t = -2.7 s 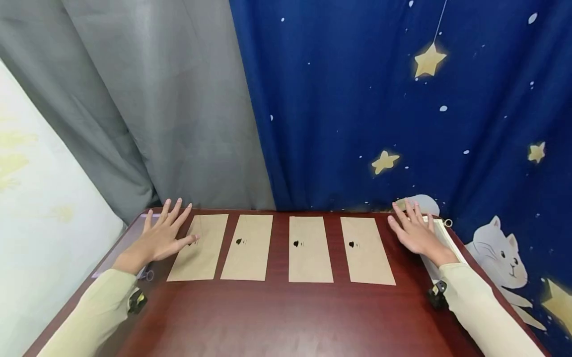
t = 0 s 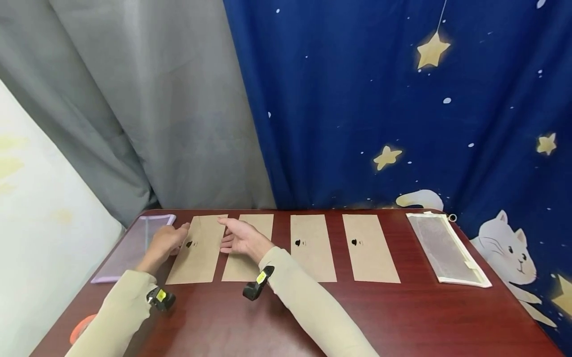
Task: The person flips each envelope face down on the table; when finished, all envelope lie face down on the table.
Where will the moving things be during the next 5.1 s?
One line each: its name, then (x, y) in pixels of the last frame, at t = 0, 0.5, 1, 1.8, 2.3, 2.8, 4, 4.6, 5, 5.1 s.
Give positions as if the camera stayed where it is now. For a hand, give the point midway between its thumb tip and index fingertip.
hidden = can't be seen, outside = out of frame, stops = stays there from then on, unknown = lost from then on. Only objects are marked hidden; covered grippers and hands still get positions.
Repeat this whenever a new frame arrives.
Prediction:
brown paper envelope: (198, 248) (194, 248) (193, 241) (202, 229) (206, 229) (207, 228) (205, 223) (196, 240) (193, 248) (194, 248)
right hand: (216, 227) (214, 230) (210, 230) (177, 241) (188, 237) (194, 230) (213, 220) (215, 237) (215, 246) (214, 246)

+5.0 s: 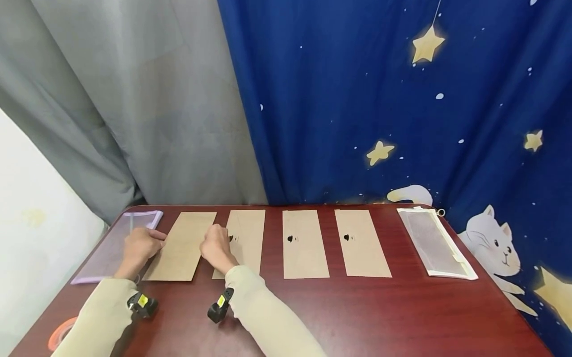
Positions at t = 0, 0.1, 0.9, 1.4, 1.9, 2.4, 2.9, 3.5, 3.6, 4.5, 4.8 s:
brown paper envelope: (241, 244) (241, 244) (241, 244) (241, 244) (241, 244) (241, 247) (244, 243) (242, 236) (241, 235) (239, 225) (240, 224)
left hand: (157, 242) (158, 241) (175, 232) (213, 224) (213, 226) (215, 227) (219, 231) (216, 223) (217, 222) (221, 215) (225, 215)
right hand: (205, 244) (204, 244) (204, 227) (263, 216) (266, 226) (261, 227) (258, 233) (259, 230) (258, 231) (217, 239) (225, 238)

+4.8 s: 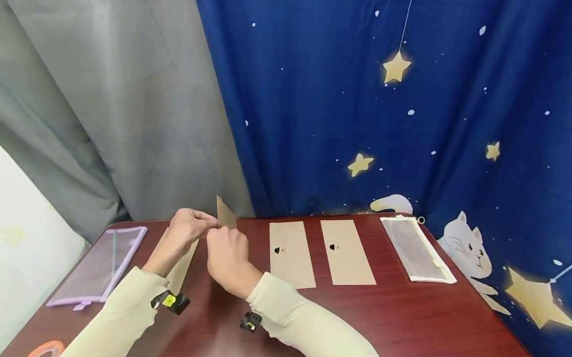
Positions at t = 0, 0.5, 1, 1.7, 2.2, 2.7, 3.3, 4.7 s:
brown paper envelope: (227, 233) (228, 227) (229, 229) (234, 233) (231, 251) (230, 259) stops
left hand: (213, 226) (215, 213) (215, 230) (210, 233) (206, 245) (206, 253) (210, 245) (255, 232)
right hand: (212, 248) (214, 240) (216, 238) (239, 225) (245, 243) (247, 249) (244, 248) (305, 242)

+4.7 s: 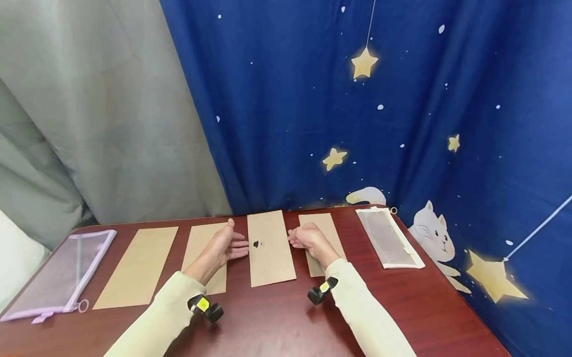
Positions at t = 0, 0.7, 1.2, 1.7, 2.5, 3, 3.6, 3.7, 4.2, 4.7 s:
brown paper envelope: (271, 248) (269, 244) (268, 239) (260, 230) (256, 225) (264, 227) (270, 238) (270, 242) (266, 249) (266, 249)
left hand: (232, 230) (243, 235) (243, 230) (243, 222) (245, 229) (244, 234) (246, 237) (245, 241) (242, 246) (241, 247)
right hand: (283, 237) (280, 233) (278, 227) (251, 238) (259, 223) (272, 215) (284, 230) (283, 233) (278, 242) (278, 244)

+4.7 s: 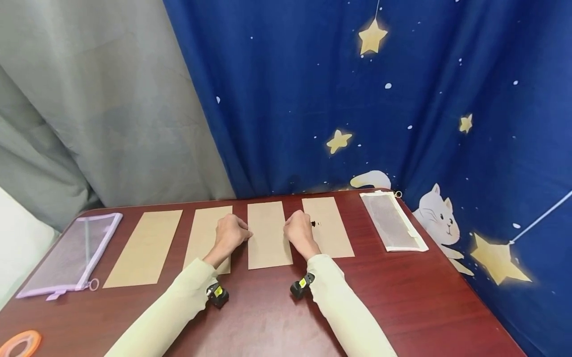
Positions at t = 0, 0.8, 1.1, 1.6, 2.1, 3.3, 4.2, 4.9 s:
brown paper envelope: (327, 227) (327, 227) (327, 227) (322, 225) (322, 218) (310, 208) (317, 213) (322, 220)
left hand: (244, 232) (288, 216) (296, 216) (294, 215) (292, 214) (297, 203) (301, 219) (300, 223)
right hand: (282, 229) (323, 208) (340, 216) (334, 219) (333, 212) (308, 221) (319, 207) (335, 217)

